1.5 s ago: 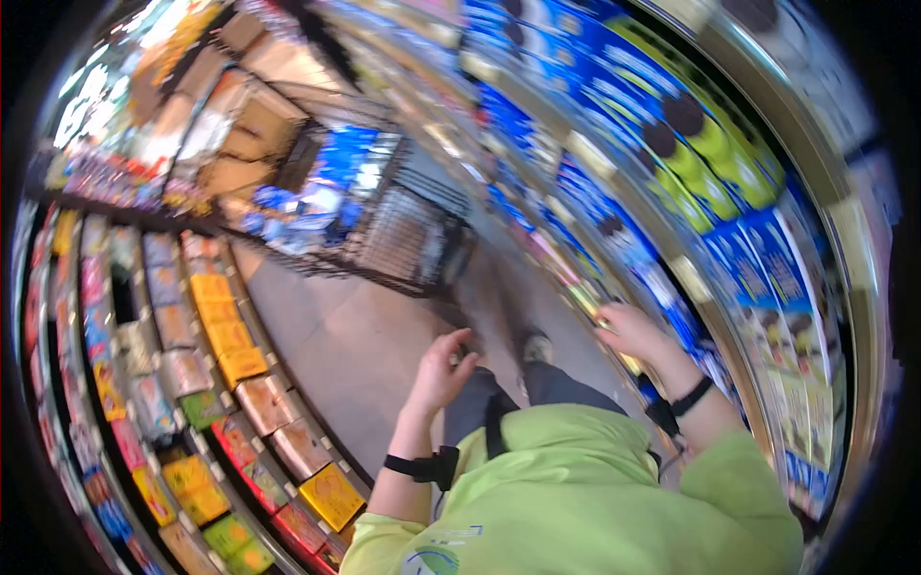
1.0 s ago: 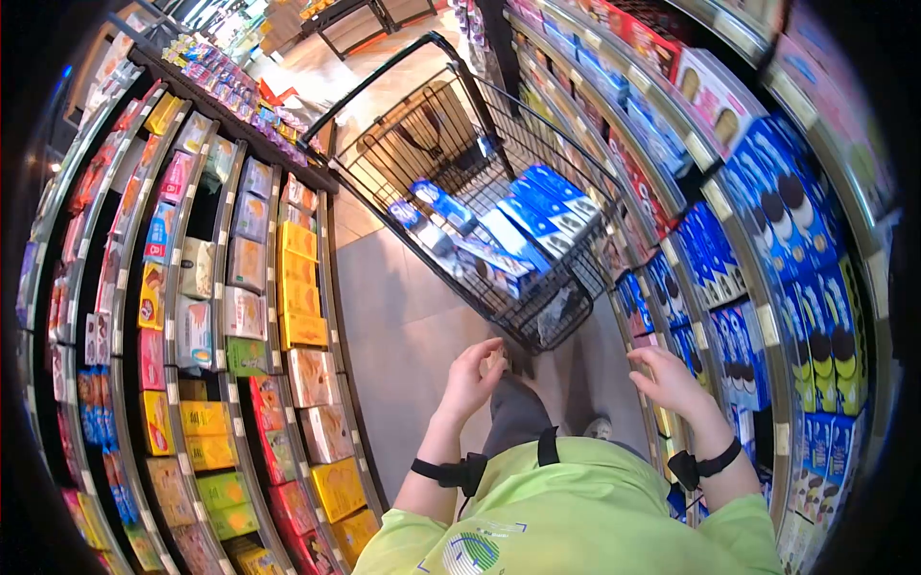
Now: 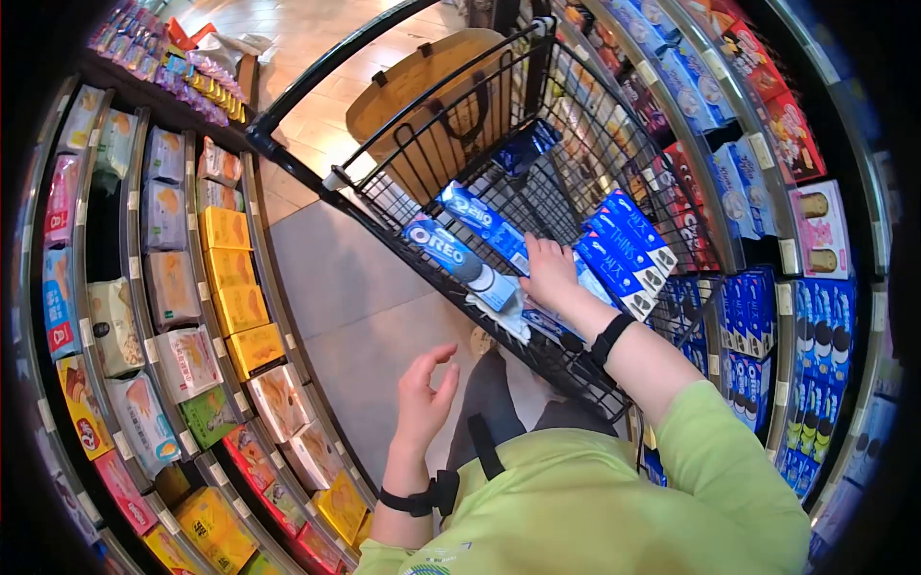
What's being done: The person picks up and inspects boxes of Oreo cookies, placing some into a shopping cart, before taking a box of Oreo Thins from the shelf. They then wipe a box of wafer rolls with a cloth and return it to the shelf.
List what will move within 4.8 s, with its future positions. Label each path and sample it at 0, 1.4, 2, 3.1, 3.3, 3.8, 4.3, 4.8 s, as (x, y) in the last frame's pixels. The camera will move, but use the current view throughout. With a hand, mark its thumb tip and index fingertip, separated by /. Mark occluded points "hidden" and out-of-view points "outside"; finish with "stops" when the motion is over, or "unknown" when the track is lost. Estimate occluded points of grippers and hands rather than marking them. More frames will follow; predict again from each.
blue Oreo box: (492, 230) (724, 476) (711, 502) (734, 447) stops
left hand: (454, 365)/(450, 346) (748, 497)/(754, 480) (708, 527)/(739, 507) (699, 484)/(702, 472) (707, 481)/(709, 468) (725, 456)/(741, 444) stops
right hand: (525, 278)/(530, 236) (732, 512)/(754, 491) (721, 530)/(740, 515) (733, 460)/(749, 450) (733, 455)/(747, 447) (735, 472)/(744, 468) stops

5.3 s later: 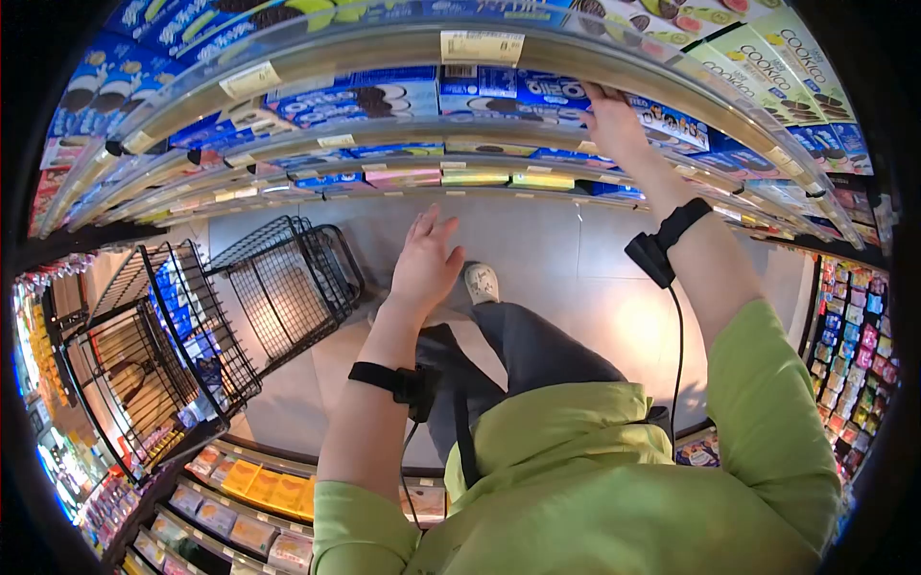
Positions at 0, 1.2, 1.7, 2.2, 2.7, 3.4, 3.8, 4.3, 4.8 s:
blue Oreo box: (564, 92) (490, 226) (520, 104) (517, 92) (519, 94) (514, 95) (522, 102) stops
left hand: (458, 253)/(453, 221) (510, 243)/(502, 222) (494, 218)/(478, 158) (481, 161)/(474, 104) (491, 156)/(474, 98) (491, 160)/(481, 111) (407, 374)/(383, 337) (226, 457)/(217, 445) (162, 463)/(157, 460)
right hand: (583, 114)/(581, 74) (544, 275)/(533, 209) (564, 132)/(559, 87) (551, 111)/(544, 70) (594, 116)/(583, 80) (592, 124)/(580, 90) (516, 255)/(494, 234) (263, 380)/(241, 358) (181, 428)/(170, 415)

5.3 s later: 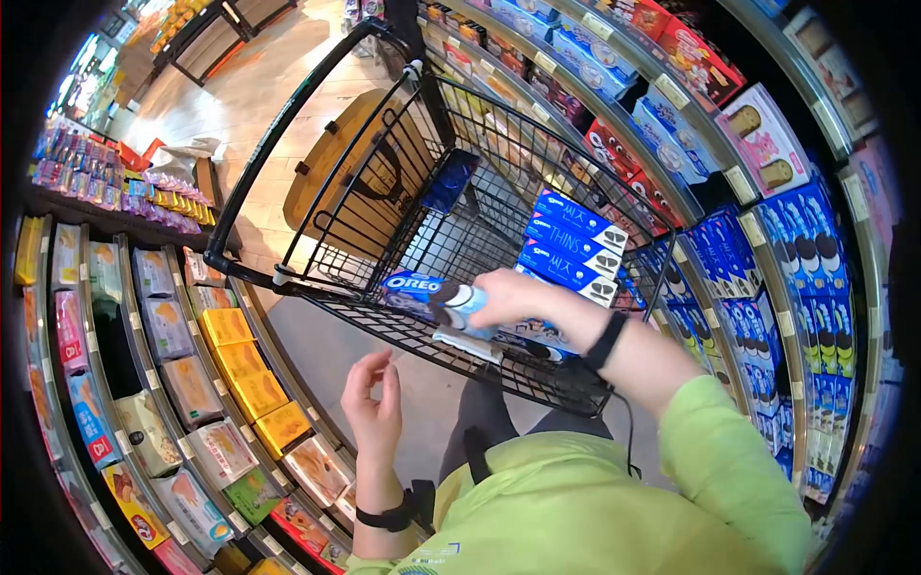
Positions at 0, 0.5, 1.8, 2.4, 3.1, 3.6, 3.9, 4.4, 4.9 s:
blue Oreo box: (436, 299) (732, 379) (776, 426) (781, 417) (780, 407) (774, 396) stops
left hand: (391, 369)/(389, 355) (658, 364)/(639, 330) (759, 416)/(765, 397) (771, 404)/(770, 384) (772, 404)/(776, 378) (767, 405)/(770, 373) (763, 411)/(767, 378) (766, 410)/(768, 379) (713, 435)/(714, 421)
right hand: (475, 325)/(481, 299) (742, 425)/(753, 376) (768, 449)/(784, 432) (784, 440)/(781, 430) (780, 426)/(784, 419) (775, 414)/(780, 408) (773, 413)/(780, 407) (776, 414)/(781, 409) (773, 430)/(779, 422)

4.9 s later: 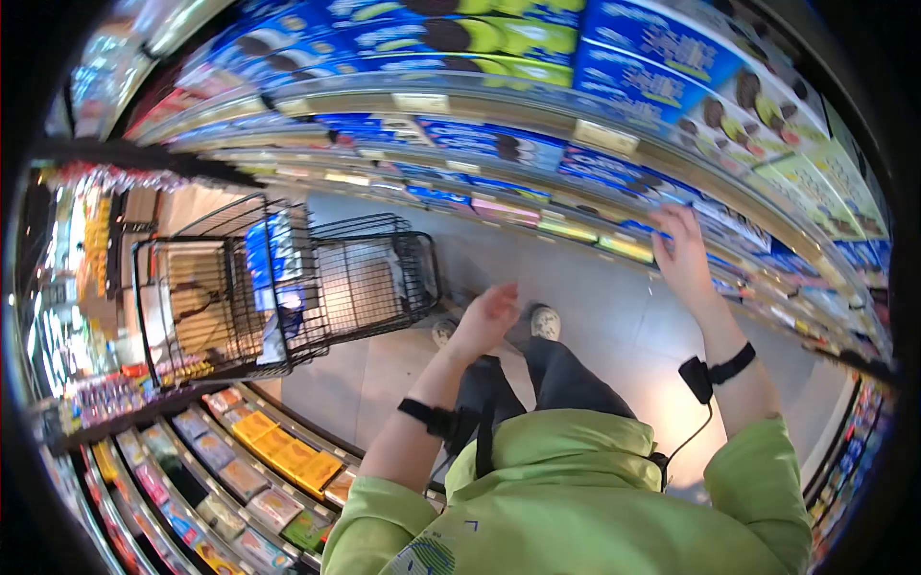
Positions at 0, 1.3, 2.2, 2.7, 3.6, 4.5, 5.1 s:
Oreo box with cartoon characters: hidden (253, 337) (316, 390) (552, 520) (709, 429) (755, 278) (757, 245)
left hand: (516, 311)/(517, 287) (217, 389)/(216, 382) (255, 358)/(274, 346) (463, 492)/(479, 470) (675, 397)/(668, 359) (719, 251)/(699, 251) (720, 235)/(702, 215)
right hand: (663, 232)/(662, 210) (270, 344)/(265, 313) (375, 421)/(398, 393) (623, 543)/(617, 516) (736, 468)/(747, 436) (793, 298)/(788, 290) (789, 288)/(789, 260)

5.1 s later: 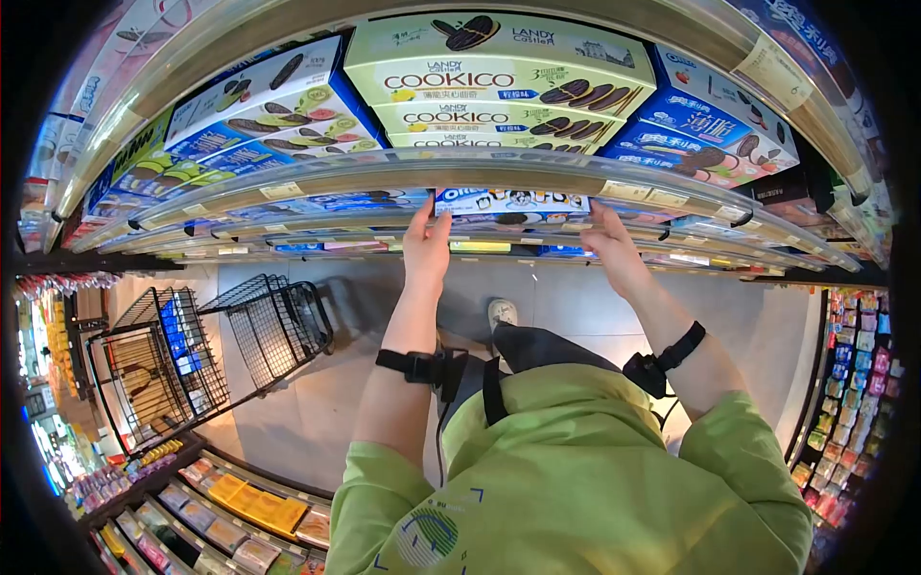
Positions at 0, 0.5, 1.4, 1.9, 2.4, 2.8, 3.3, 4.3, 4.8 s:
left hand: (448, 216)/(435, 203) (453, 214)/(445, 178) (461, 227)/(435, 184) (462, 231)/(429, 197) (466, 230)/(436, 192) (459, 238)/(430, 211) (327, 433)/(330, 429) (224, 489)/(226, 484) (169, 460)/(170, 454)
right hand: (583, 236)/(584, 203) (580, 230)/(588, 195) (573, 222)/(587, 192) (570, 222)/(586, 194) (573, 222)/(585, 196) (582, 238)/(580, 227) (406, 326)/(415, 330) (168, 387)/(166, 385) (195, 389)/(200, 372)

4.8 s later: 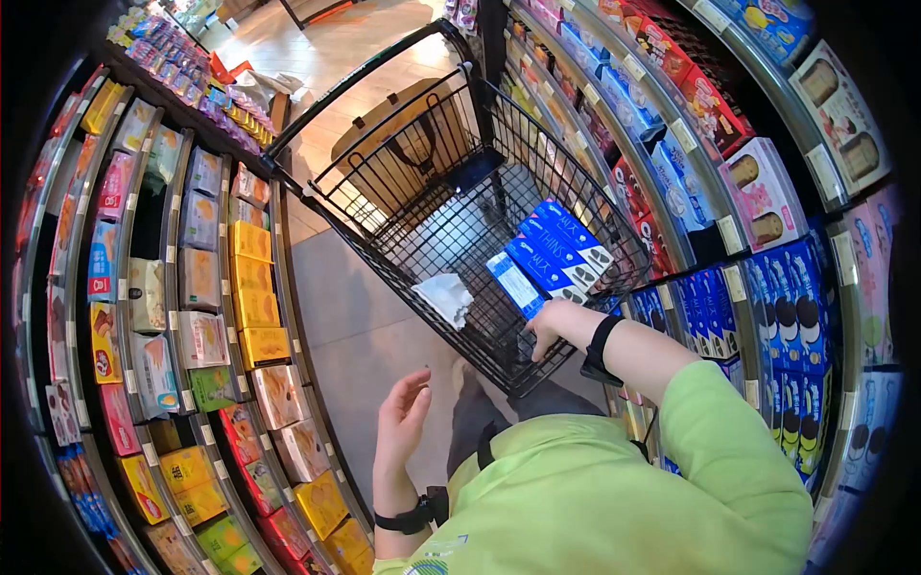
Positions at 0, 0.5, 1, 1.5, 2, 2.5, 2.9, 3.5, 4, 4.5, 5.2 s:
blue and white Oreo Thins box: (518, 287) (490, 278) (523, 311) (577, 372) (668, 402) (697, 378) (678, 342) (686, 314) (689, 310) (697, 305) (695, 300)
left hand: (428, 390)/(428, 375) (405, 308)/(408, 288) (462, 293)/(470, 260) (525, 338)/(527, 298) (631, 358)/(627, 330) (686, 347)/(679, 322) (666, 314)/(656, 308) (682, 303)/(680, 286) (687, 297)/(686, 284) (697, 291)/(694, 278) (689, 279)/(672, 274)
right hand: (532, 359)/(535, 334) (528, 309)/(521, 297) (622, 333)/(574, 322) (639, 406)/(617, 394) (683, 443)/(676, 424) (678, 423)/(698, 400) (668, 387)/(687, 364) (668, 363)/(693, 346) (673, 358)/(700, 339) (681, 352)/(706, 337) (693, 347)/(709, 332)

